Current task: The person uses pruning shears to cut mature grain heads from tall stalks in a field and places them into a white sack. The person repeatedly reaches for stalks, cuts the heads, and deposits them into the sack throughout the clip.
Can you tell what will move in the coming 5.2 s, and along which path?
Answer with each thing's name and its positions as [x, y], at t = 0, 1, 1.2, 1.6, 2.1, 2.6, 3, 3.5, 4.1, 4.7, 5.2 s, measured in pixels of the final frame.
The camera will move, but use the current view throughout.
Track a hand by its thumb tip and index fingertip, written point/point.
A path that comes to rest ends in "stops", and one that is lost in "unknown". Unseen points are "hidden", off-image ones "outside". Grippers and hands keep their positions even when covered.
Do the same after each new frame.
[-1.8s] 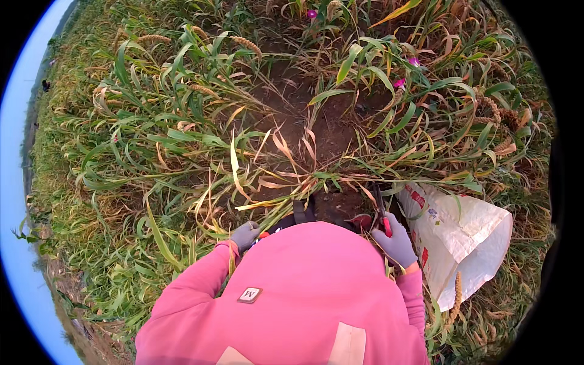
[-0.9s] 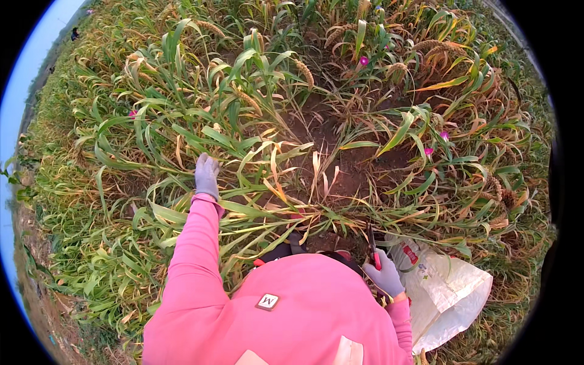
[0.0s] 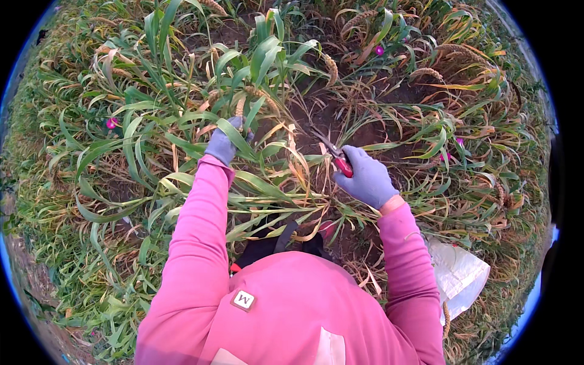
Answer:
red-handled pruning shears: [336, 157] [277, 178] [269, 176] [291, 186] [356, 265] [380, 261] [403, 273] [436, 275] [466, 258] [476, 249] [479, 250]
bunch of golden millet heads: [240, 108] [248, 119] [267, 120] [289, 87] [491, 32] [419, 259] [308, 214] [501, 182] [502, 193] [512, 167] [498, 184]
left hand: [237, 117]/[244, 120] [250, 142]/[254, 132] [260, 146]/[266, 139] [283, 111]/[288, 108] [480, 65]/[489, 58] [409, 257]/[413, 245] [304, 213]/[298, 204] [497, 189]/[493, 189] [503, 193]/[500, 199] [514, 170]/[511, 173] [499, 187]/[493, 190]
right hand: [339, 174]/[346, 153] [283, 192]/[290, 171] [273, 185]/[281, 169] [296, 206]/[305, 193] [345, 271]/[352, 266] [373, 266]/[375, 263] [400, 277]/[398, 275] [432, 281]/[433, 274] [461, 261]/[465, 264] [472, 252]/[474, 254] [475, 254]/[477, 253]

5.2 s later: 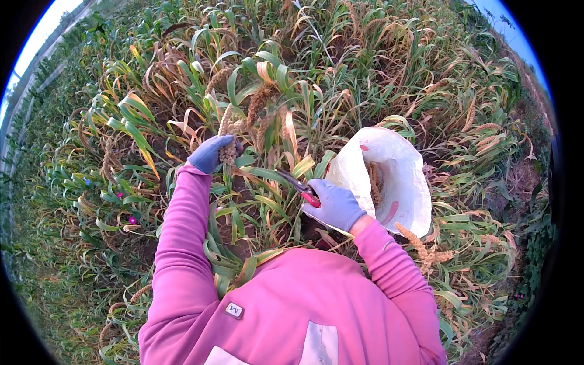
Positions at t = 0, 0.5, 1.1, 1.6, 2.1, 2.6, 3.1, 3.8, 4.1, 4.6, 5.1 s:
red-handled pruning shears: [306, 192] [251, 189] [295, 231] [336, 244] [328, 240] [287, 224] [251, 214] [275, 228] [303, 240] [284, 231] [218, 224]
bunch of golden millet heads: [228, 135] [229, 152] [349, 99] hidden hidden hidden hidden hidden hidden hidden hidden
bunch of small millet heads: hidden hidden hidden hidden hidden hidden hidden hidden [160, 234] [139, 240] [167, 201]
left hand: [230, 136]/[238, 140] [226, 167]/[233, 163] [361, 133]/[361, 126] [363, 229]/[366, 222] [204, 219]/[206, 218] [198, 213]/[201, 210] [234, 232]/[234, 228] [219, 256]/[215, 251] [165, 235]/[153, 224] [126, 230]/[134, 225] [171, 219]/[172, 211]
right hand: [304, 208]/[313, 188] [257, 201]/[263, 180] [296, 243]/[302, 227] [328, 250]/[333, 237] [325, 251]/[329, 235] [286, 237]/[286, 220] [247, 220]/[255, 214] [277, 238]/[281, 232] [304, 251]/[308, 243] [286, 242]/[288, 230] [228, 234]/[222, 211]

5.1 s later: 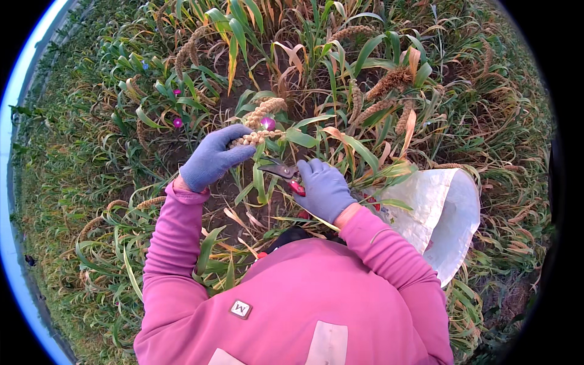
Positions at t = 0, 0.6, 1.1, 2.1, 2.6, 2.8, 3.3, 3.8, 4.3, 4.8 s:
red-handled pruning shears: [291, 178] [315, 217] [367, 245] [390, 262] [397, 253] [405, 247] [394, 215] [358, 231] [360, 202] [342, 184]
bunch of small millet heads: [255, 128] [318, 170] [490, 216] hidden hidden hidden hidden hidden hidden hidden
left hand: [251, 150]/[254, 141] [320, 192]/[320, 182] [479, 237]/[483, 222] [284, 177]/[280, 175] [235, 230]/[230, 228] [238, 233]/[233, 230] [367, 148]/[365, 139] [339, 149]/[336, 147] [349, 156]/[344, 155] [351, 166]/[351, 161]
right hand: [296, 194]/[303, 167] [313, 224]/[321, 207] [361, 249]/[371, 241] [387, 272]/[393, 262] [396, 263]/[399, 252] [403, 256]/[405, 243] [391, 222]/[391, 214] [355, 231]/[355, 230] [355, 203]/[362, 200] [341, 189]/[352, 180]

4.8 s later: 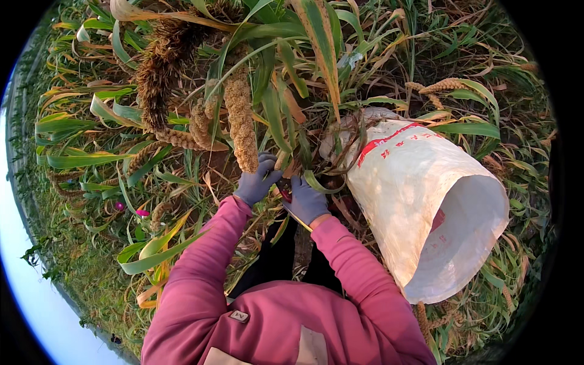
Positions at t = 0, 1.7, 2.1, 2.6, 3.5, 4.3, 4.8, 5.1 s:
red-handled pruning shears: [283, 193] [333, 284] [316, 287] [321, 304] [383, 342] [377, 360] [419, 336] [432, 321]
pair of tan millet heads: hidden [316, 256] [295, 236] [330, 288] hidden hidden hidden hidden
bunch of long millet heads: [422, 322] [422, 322] [422, 322] [422, 322] [422, 322] [395, 338] [427, 317] [432, 307]
left hand: [279, 173]/[276, 163] [266, 302]/[282, 283] [266, 293]/[286, 270] [278, 322]/[291, 300] [406, 220]/[417, 211] [387, 343]/[399, 332] [432, 325]/[429, 319] [431, 318]/[432, 308]
right hand: [284, 201]/[295, 180] [334, 304]/[360, 277] [313, 305]/[337, 277] [325, 316]/[341, 299] [370, 352]/[385, 336] [366, 360]/[376, 355] [421, 334]/[423, 329] [428, 327]/[424, 317]

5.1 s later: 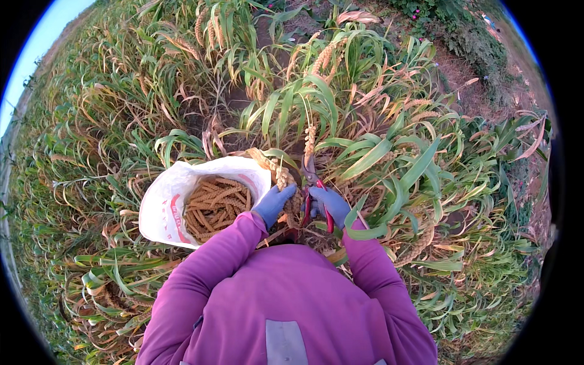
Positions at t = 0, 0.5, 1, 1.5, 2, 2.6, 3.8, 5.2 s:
red-handled pruning shears: [310, 181] [270, 192] [252, 190] [272, 179] [318, 230] [486, 300] [432, 235] [443, 245]
bunch of long millet heads: [285, 190] [219, 202] [224, 221] [191, 223] hidden hidden hidden hidden
plump millet head: [419, 244] [419, 244] [419, 244] [419, 244] [419, 244] [419, 244] [416, 200] hidden
left hand: [292, 190]/[295, 185] [225, 199]/[235, 198] [235, 221]/[242, 219] [198, 226]/[203, 218] [205, 215]/[200, 201] [379, 226]/[387, 210] [419, 203]/[410, 193] [186, 172]/[166, 168]
right hand: [311, 187]/[306, 191] [271, 201]/[272, 203] [253, 200]/[258, 199] [272, 187]/[270, 190] [311, 243]/[306, 230] [472, 320]/[474, 277] [431, 242]/[424, 236] [442, 252]/[436, 240]

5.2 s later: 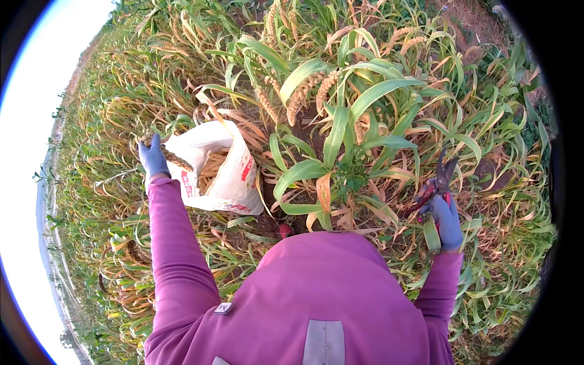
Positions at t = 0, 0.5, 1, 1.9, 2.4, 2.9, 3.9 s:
red-handled pruning shears: [438, 189] [449, 212] [445, 209] [379, 111] [372, 109] [342, 129] [353, 138]
bunch of thick millet heads: [308, 94] [308, 94] [329, 89] [323, 85] [310, 102] [273, 117] [211, 148]
left hand: [163, 141]/[154, 143] [250, 119]/[247, 113] [330, 102]/[328, 92] [324, 110]/[336, 112] [311, 131]/[320, 130] [282, 116]/[292, 115] [201, 162]/[206, 160]
right hand: [437, 198]/[429, 182] [443, 225]/[438, 199] [437, 224]/[435, 195] [369, 114]/[378, 115] [360, 114]/[365, 114] [336, 118]/[336, 132] [349, 143]/[347, 145]

